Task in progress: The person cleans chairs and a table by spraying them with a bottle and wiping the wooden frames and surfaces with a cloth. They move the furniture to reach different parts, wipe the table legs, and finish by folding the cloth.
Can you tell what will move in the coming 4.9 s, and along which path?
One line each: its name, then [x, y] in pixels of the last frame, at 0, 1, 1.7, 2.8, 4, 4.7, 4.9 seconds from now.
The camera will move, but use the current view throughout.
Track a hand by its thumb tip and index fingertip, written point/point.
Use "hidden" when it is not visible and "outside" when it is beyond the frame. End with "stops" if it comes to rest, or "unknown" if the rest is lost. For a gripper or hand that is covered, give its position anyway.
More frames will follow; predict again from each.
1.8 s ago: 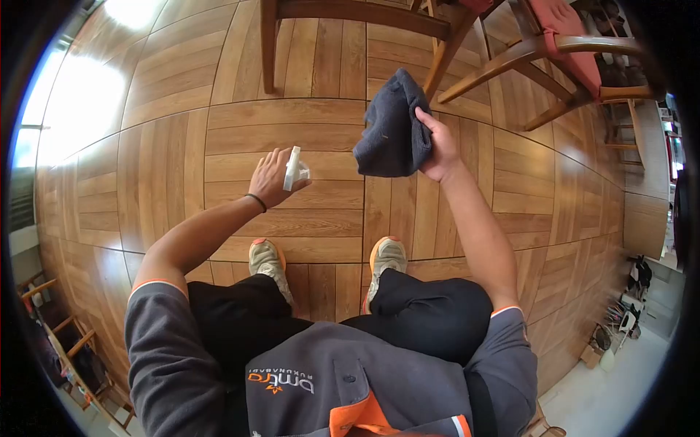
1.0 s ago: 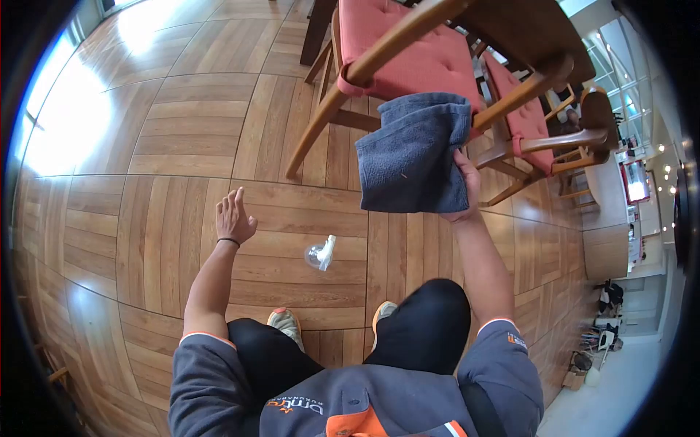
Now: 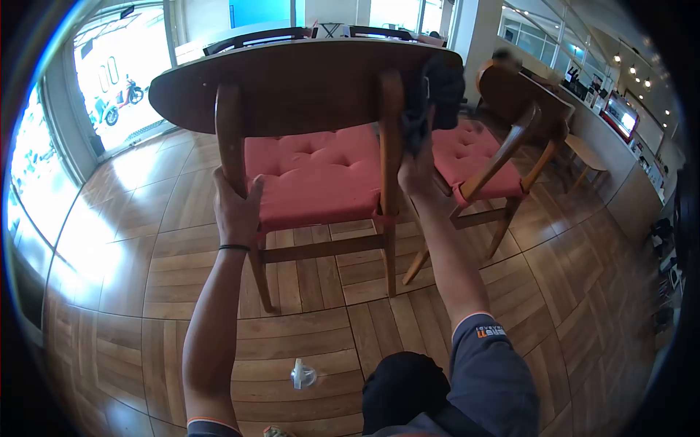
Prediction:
dark blue-grey cloth: [433, 96] [383, 64] [370, 78] [171, 98] [190, 102] [191, 111] [230, 178]
left hand: [255, 177]/[228, 167] [252, 176]/[232, 169] [252, 178]/[232, 171] [252, 182]/[234, 164] [252, 179]/[235, 171] [237, 258]/[211, 230] [228, 266]/[205, 241]
right hand: [403, 140]/[417, 104] [371, 93]/[373, 51] [336, 112]/[328, 70] [181, 139]/[177, 126] [223, 110]/[199, 93] [207, 168]/[192, 145] [228, 211]/[224, 193]

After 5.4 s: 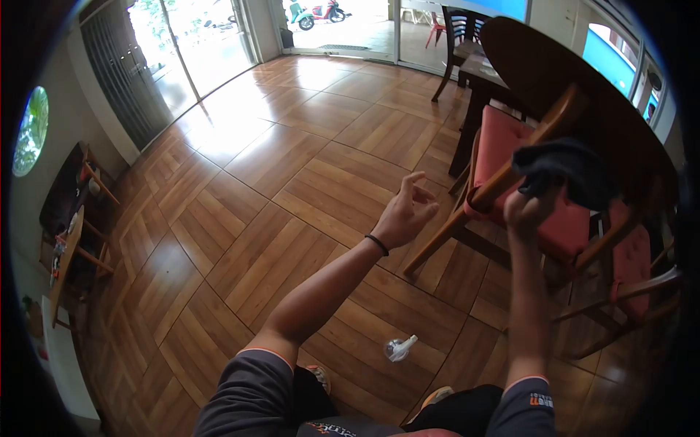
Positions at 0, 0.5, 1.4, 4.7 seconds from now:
dark blue-grey cloth: [567, 170] [496, 132] [522, 145] [385, 280]
left hand: [437, 207]/[423, 174] [434, 194]/[418, 165] [416, 181]/[396, 155] [361, 174]/[348, 158]
right hand: [533, 169]/[543, 157] [537, 140]/[531, 129] [509, 157]/[509, 126] [423, 258]/[411, 263]

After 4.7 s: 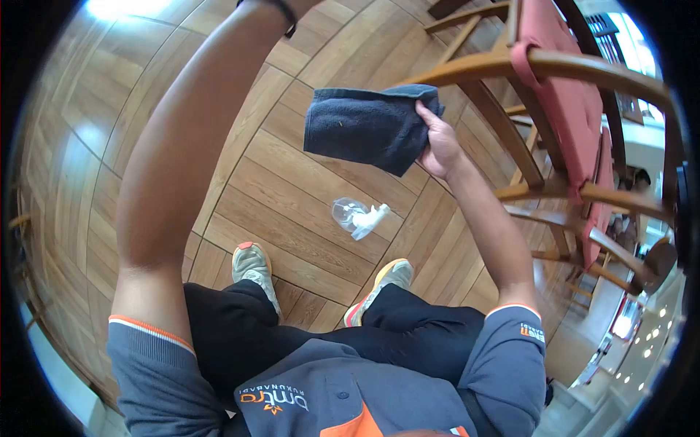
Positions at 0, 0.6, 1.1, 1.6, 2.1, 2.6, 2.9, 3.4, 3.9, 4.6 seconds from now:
dark blue-grey cloth: [372, 128] [482, 204] [486, 215] stops
left hand: outside [423, 86]/[418, 56] [495, 295]/[520, 274] [491, 201]/[486, 182] [519, 229]/[521, 222] [529, 240]/[521, 226] [523, 240]/[531, 223] [525, 246]/[527, 233] [522, 242]/[533, 222] [520, 229]/[533, 205]
right hand: [418, 101]/[395, 102] [502, 200]/[484, 187] [526, 221]/[501, 192] [531, 223]/[501, 193] [565, 264]/[539, 207] [565, 243]/[535, 203] [571, 251]/[541, 206] [541, 273]/[542, 242] [531, 248]/[538, 248] [578, 244]/[545, 201]

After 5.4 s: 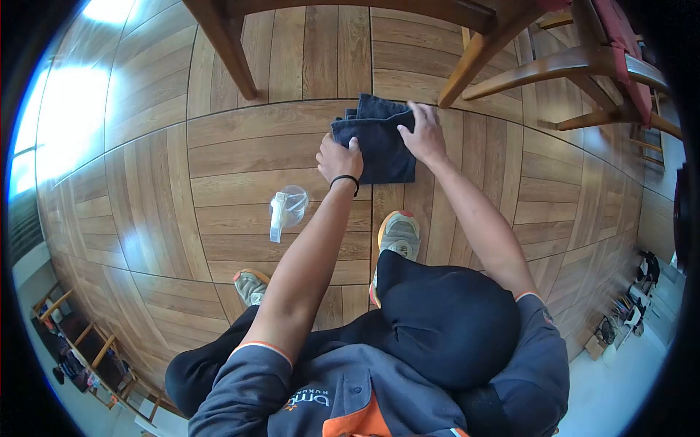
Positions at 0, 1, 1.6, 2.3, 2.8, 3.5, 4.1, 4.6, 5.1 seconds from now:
dark blue-grey cloth: [374, 142] [382, 153] [550, 77] outside outside outside [393, 112] [411, 123] [414, 125]
left hand: [353, 140]/[328, 134] [368, 157]/[365, 153] [359, 138]/[292, 66] [180, 342]/[102, 270] [187, 341]/[111, 263] [176, 334]/[103, 256] [246, 215]/[226, 113] [405, 14]/outside [310, 14]/outside
right hand: [401, 126]/[406, 104] [410, 138]/[394, 143] [536, 110]/[524, 58] [232, 22]/outside [387, 10]/outside [354, 9]/outside [434, 93]/[409, 87] [441, 109]/[420, 106] [443, 110]/[422, 109]

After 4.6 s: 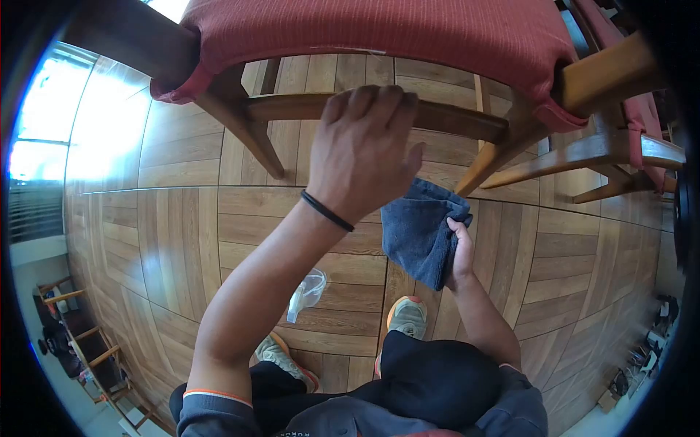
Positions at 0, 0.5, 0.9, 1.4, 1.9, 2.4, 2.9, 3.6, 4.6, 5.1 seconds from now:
dark blue-grey cloth: [422, 231] [425, 232] [426, 234] [632, 243] [631, 80] [521, 139] [482, 176] [498, 163] [213, 212] [273, 155]
left hand: [417, 145]/[413, 97] [328, 136]/[308, 82] [378, 204]/[369, 146] [363, 234]/[361, 182] [343, 279]/[348, 219] [334, 284]/[343, 223] [222, 348]/[192, 289] [216, 337]/[188, 274] [167, 330]/[135, 288] [189, 283]/[173, 262]
right hand: [451, 216]/[433, 211] [453, 217]/[435, 213] [454, 218]/[433, 214] [637, 286]/[643, 229] [590, 67]/[612, 53] [493, 133]/[520, 121] [461, 165]/[485, 149] [471, 145]/[491, 136] [232, 213]/[187, 202] [271, 167]/[260, 158]

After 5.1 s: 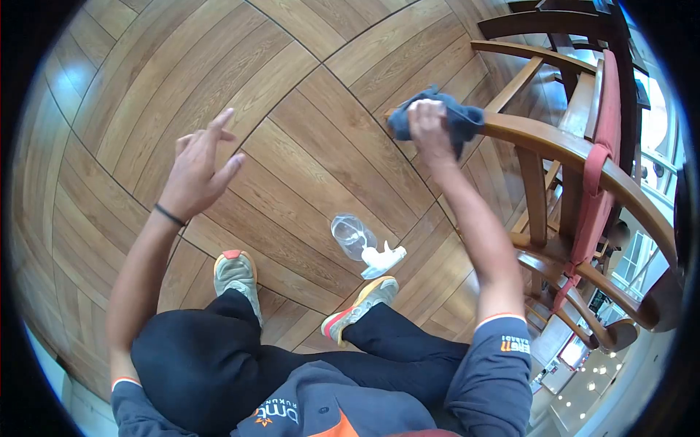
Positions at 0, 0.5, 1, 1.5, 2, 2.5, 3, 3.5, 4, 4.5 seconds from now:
clear spray bottle with white trigger: [361, 243] [361, 243] [361, 243] [361, 243] [376, 259] [428, 155] [450, 76] outside outside outside
dark blue-grey cloth: [435, 120] [490, 126] [417, 118] [464, 210] [442, 298] [498, 301] [355, 175] [335, 8] [494, 19] [523, 85]
left hand: [236, 160]/[229, 109] [232, 159]/[218, 128] [214, 183]/[199, 151] [298, 271]/[331, 230] [368, 260]/[396, 243] [492, 158]/[478, 132] [477, 69]/[482, 50] outside outside outside
right hand: [418, 122]/[418, 106] [469, 116]/[473, 106] [401, 111]/[404, 106] [457, 217]/[454, 210] [441, 301]/[443, 280] [489, 312]/[503, 293] [349, 137]/[357, 121] [340, 42]/[344, 47] [481, 28]/[507, 20] [505, 76]/[540, 91]

